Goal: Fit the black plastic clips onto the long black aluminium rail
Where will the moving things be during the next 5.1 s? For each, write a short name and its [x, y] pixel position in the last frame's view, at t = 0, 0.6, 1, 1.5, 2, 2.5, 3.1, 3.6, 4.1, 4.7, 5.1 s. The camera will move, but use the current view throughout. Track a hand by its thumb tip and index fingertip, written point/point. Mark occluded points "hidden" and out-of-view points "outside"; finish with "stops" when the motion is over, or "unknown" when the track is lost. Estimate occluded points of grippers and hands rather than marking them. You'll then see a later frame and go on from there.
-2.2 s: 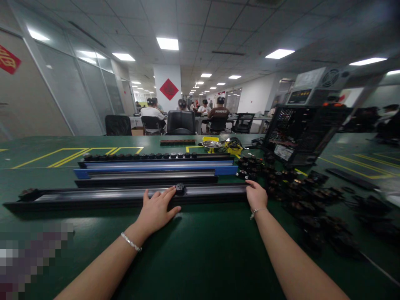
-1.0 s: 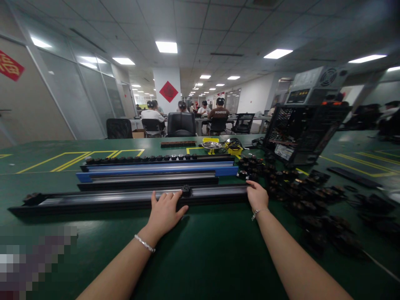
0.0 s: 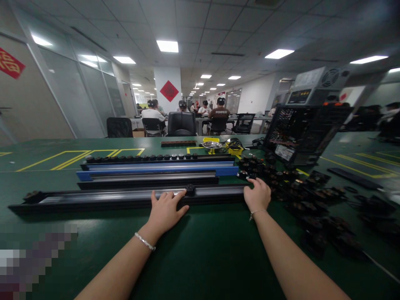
black plastic clip: [191, 191] [192, 190] [193, 190] [195, 190] [197, 189] [199, 190] [202, 189] [203, 189] [204, 189] [207, 190] [210, 189]
left hand: [187, 205]/[185, 191] [187, 208]/[186, 190] [187, 208]/[187, 190] [187, 207]/[187, 189] [187, 207]/[187, 191] [185, 206]/[182, 196] [182, 203]/[179, 200] stops
right hand: [248, 187]/[246, 180] [207, 207]/[196, 195] [208, 204]/[196, 195] [209, 203]/[198, 195] [211, 202]/[200, 195] [212, 201]/[202, 195] [213, 200]/[205, 196] [215, 200]/[207, 196] [216, 199]/[209, 197] [216, 197]/[212, 197] [205, 190]/[211, 181]

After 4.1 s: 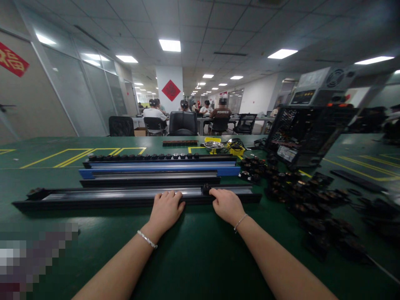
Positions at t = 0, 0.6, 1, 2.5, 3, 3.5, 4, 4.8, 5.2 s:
black plastic clip: [206, 189] [209, 190] [212, 189] [213, 188] [216, 187] [216, 188] [219, 187] [223, 188] [224, 187]
right hand: [217, 199]/[210, 196] [217, 197]/[213, 197] [207, 190]/[213, 181] [208, 189]/[212, 184] [213, 189]/[214, 182] [214, 189]/[215, 181] [216, 189]/[218, 181] [220, 189]/[222, 186] [221, 189]/[223, 183]

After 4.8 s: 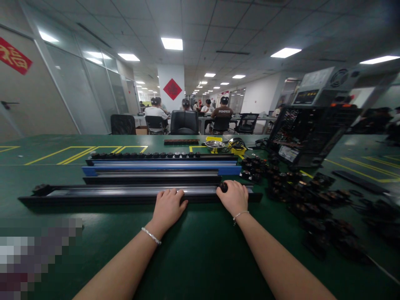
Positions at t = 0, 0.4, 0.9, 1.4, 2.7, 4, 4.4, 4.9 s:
black plastic clip: [224, 187] [225, 186] [227, 186] [230, 186] [237, 185] [243, 185] [246, 184] [248, 184]
right hand: [221, 188]/[223, 185] [222, 188]/[224, 182] [225, 188]/[227, 180] [227, 188]/[230, 181] [234, 188]/[236, 180] [240, 188]/[243, 179] [243, 187]/[247, 179] [244, 187]/[248, 179]

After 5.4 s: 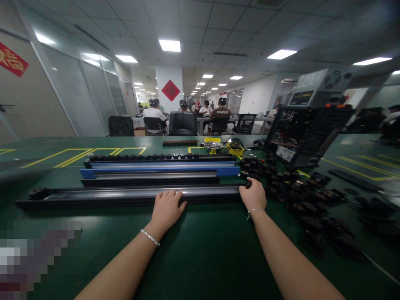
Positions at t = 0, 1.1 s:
black plastic clip: [248, 184] [262, 184]
right hand: [245, 187]/[248, 179] [257, 187]/[260, 181]

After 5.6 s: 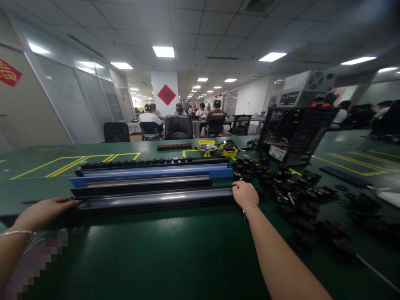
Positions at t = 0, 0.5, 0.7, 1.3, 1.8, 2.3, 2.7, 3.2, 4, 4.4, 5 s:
black plastic clip: hidden [82, 199] [87, 199] [88, 200] [94, 199] [99, 200] [102, 199] [105, 199] [108, 199] [109, 198] [113, 199]
right hand: [237, 187]/[231, 186] [237, 186]/[232, 186] [237, 186]/[232, 186] [238, 187]/[234, 186] [228, 187]/[226, 183] [217, 189]/[216, 185] stops

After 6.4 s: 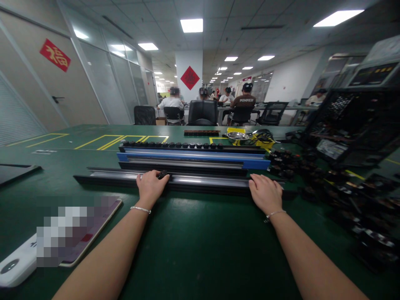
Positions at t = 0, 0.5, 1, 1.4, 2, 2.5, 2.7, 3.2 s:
black plastic clip: [161, 175] [164, 175] [167, 176] [168, 176] [170, 176] [170, 175] [171, 175] [176, 176]
left hand: [168, 175]/[161, 176] [171, 175]/[164, 176] [174, 175]/[167, 176] [174, 176]/[167, 176] [176, 176]/[169, 175] [175, 176]/[169, 175] [175, 177]/[170, 175] [177, 178]/[173, 177]

